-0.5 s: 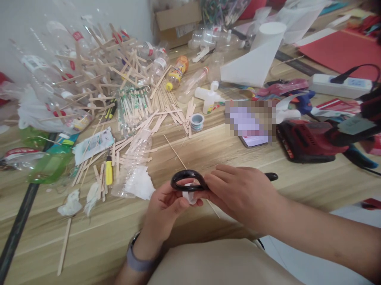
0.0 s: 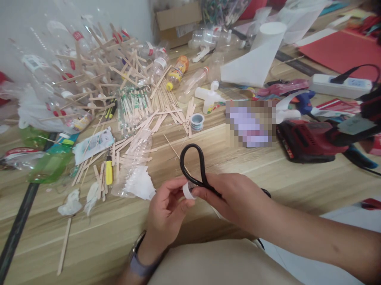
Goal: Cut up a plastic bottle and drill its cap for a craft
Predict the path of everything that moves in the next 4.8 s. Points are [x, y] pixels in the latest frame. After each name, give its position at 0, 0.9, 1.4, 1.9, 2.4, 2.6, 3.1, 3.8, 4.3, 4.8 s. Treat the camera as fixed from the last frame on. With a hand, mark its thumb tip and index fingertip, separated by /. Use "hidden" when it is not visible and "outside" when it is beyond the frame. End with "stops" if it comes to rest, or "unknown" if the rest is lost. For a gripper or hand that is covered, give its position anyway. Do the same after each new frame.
black-handled scissors: [204, 180] [201, 181] [202, 181] [200, 177] [199, 178] [201, 179] [202, 180] [199, 183] [202, 188] [196, 176]
white bottle cap: [188, 191] [189, 194] [187, 191] [187, 191] [185, 190] [185, 189] [188, 191] [185, 196] [186, 193] [177, 188]
left hand: [192, 199]/[187, 182] [189, 202]/[187, 185] [193, 199]/[186, 185] [191, 200]/[183, 186] [185, 195]/[180, 187] [188, 195]/[182, 183] [190, 200]/[182, 187] [184, 204]/[185, 187] [188, 204]/[183, 189] [170, 188]/[181, 182]
right hand: [192, 189]/[201, 192] [199, 186]/[210, 190] [193, 188]/[202, 192] [195, 186]/[205, 191] [192, 186]/[203, 187] [191, 186]/[198, 191] [192, 186]/[206, 199] [191, 191]/[203, 193] [187, 191]/[200, 207] [189, 183]/[200, 186]

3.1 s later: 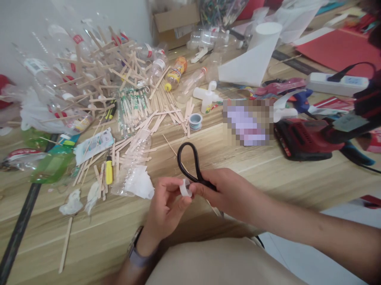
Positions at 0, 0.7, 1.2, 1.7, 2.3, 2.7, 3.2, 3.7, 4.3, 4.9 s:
black-handled scissors: [199, 178] [197, 181] [199, 185] [194, 174] [194, 174] [195, 173] [190, 171] [199, 163] [196, 164] [187, 174]
white bottle cap: [185, 188] [182, 193] [183, 190] [174, 186] [177, 184] [172, 178] [173, 180] [178, 174] [173, 182] [171, 179]
left hand: [187, 197]/[180, 185] [181, 201]/[183, 185] [186, 201]/[180, 187] [167, 185]/[179, 180] [173, 187]/[180, 177] [165, 177]/[178, 174] [168, 178]/[180, 173] [181, 179]/[179, 172] [165, 171]/[175, 173] [176, 190]/[170, 172]
right hand: [190, 184]/[203, 196] [189, 189]/[200, 191] [184, 189]/[198, 204] [187, 181]/[198, 184] [185, 181]/[190, 193] [186, 177]/[197, 183] [185, 175]/[198, 180] [188, 167]/[204, 175] [181, 173]/[197, 178] [164, 173]/[180, 184]

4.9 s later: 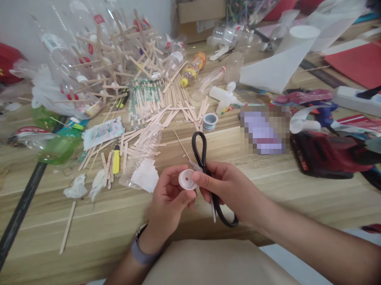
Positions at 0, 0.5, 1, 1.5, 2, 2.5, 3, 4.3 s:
black-handled scissors: [207, 176] [205, 175] [197, 183] [201, 181] [204, 181] [195, 183] [198, 181] [200, 176]
white bottle cap: [188, 179] [188, 187] [190, 194] [189, 193] [188, 190] [187, 192] [189, 190] [189, 185]
left hand: [193, 191]/[186, 171] [191, 195]/[191, 178] [189, 200]/[197, 178] [196, 206]/[195, 180] [199, 206]/[196, 179] [192, 197]/[197, 185] [196, 201]/[196, 182] [196, 191]/[197, 180]
right hand: [185, 173]/[195, 185] [201, 184]/[214, 183] [207, 176]/[219, 189] [201, 190]/[213, 190] [197, 189]/[208, 193] [207, 181]/[214, 192] [207, 182]/[216, 193] [201, 182]/[210, 185]

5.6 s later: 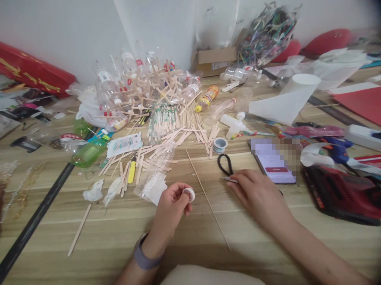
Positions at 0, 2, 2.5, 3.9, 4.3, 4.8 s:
black-handled scissors: [231, 173] [252, 191] [252, 191] [252, 191] [252, 191] [239, 180]
white bottle cap: [189, 194] [187, 179] [187, 179] [191, 186] [190, 177] [195, 185]
thin bamboo skewer: [207, 198] [199, 171] [229, 190] [176, 181] stops
clear ribbed plastic bottle: [154, 171] [140, 166] [135, 171] stops
flat wooden craft stick: [163, 161] [163, 161] [172, 162] [195, 180] [194, 172] [200, 187]
left hand: [191, 191]/[191, 192] [141, 178]/[129, 163] [162, 166]/[169, 168] [192, 190]/[191, 184] [190, 178]/[187, 175] [197, 190]/[195, 188]
right hand: [229, 183]/[231, 184] [216, 184]/[206, 181] [213, 163]/[216, 171] [206, 173]/[201, 172] [208, 171]/[204, 170] [239, 183]/[242, 182]

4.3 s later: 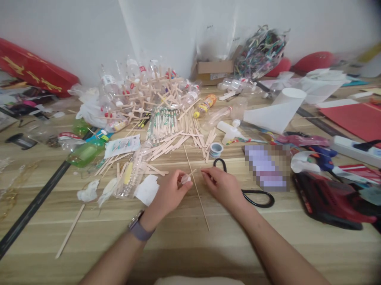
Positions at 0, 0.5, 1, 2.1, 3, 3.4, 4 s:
black-handled scissors: [246, 195] [233, 184] [231, 182] [233, 191] [206, 188] [200, 184] [200, 180]
white bottle cap: [186, 180] [191, 188] [201, 193] [178, 175] stops
flat wooden craft stick: [190, 174] [196, 190] [197, 185] [202, 190] [196, 195] [193, 198] [198, 194]
left hand: [186, 180]/[184, 178] [193, 193]/[191, 190] [202, 190]/[200, 201] [197, 208]/[200, 203] [198, 213]/[199, 209] [209, 229]/[202, 234] [201, 220]/[199, 212]
right hand: [204, 174]/[200, 173] [233, 187]/[236, 186] [231, 186]/[235, 187] [224, 184]/[231, 196] [218, 190]/[216, 195] [209, 180]/[208, 185] [205, 182]/[207, 180]

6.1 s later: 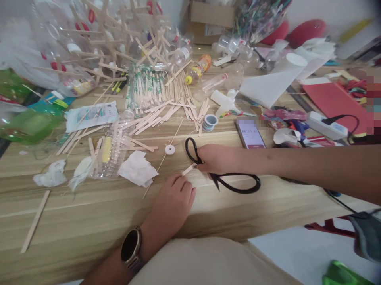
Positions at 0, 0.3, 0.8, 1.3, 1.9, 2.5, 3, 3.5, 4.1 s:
black-handled scissors: [214, 174] [213, 171] [186, 162] [209, 177] [202, 169] [206, 168] [201, 168] [203, 169] [211, 176]
flat wooden craft stick: [188, 169] [185, 170] [182, 171] [186, 167] [186, 165] [188, 156] [188, 157] [191, 154] [192, 162]
left hand: [193, 188]/[192, 190] [189, 184]/[189, 188] [188, 182]/[189, 188] [182, 178]/[183, 178] [184, 173]/[184, 184] [181, 167]/[186, 165] [178, 168]/[183, 175] [183, 167]/[186, 171] [187, 173]/[189, 171]
right hand: [194, 170]/[201, 168] [198, 167]/[200, 173] [202, 168]/[196, 171] [198, 170]/[197, 175] [196, 174]/[199, 175] [196, 162]/[199, 174] [195, 165]/[195, 173] [198, 164]/[196, 173] [199, 168]/[203, 181]

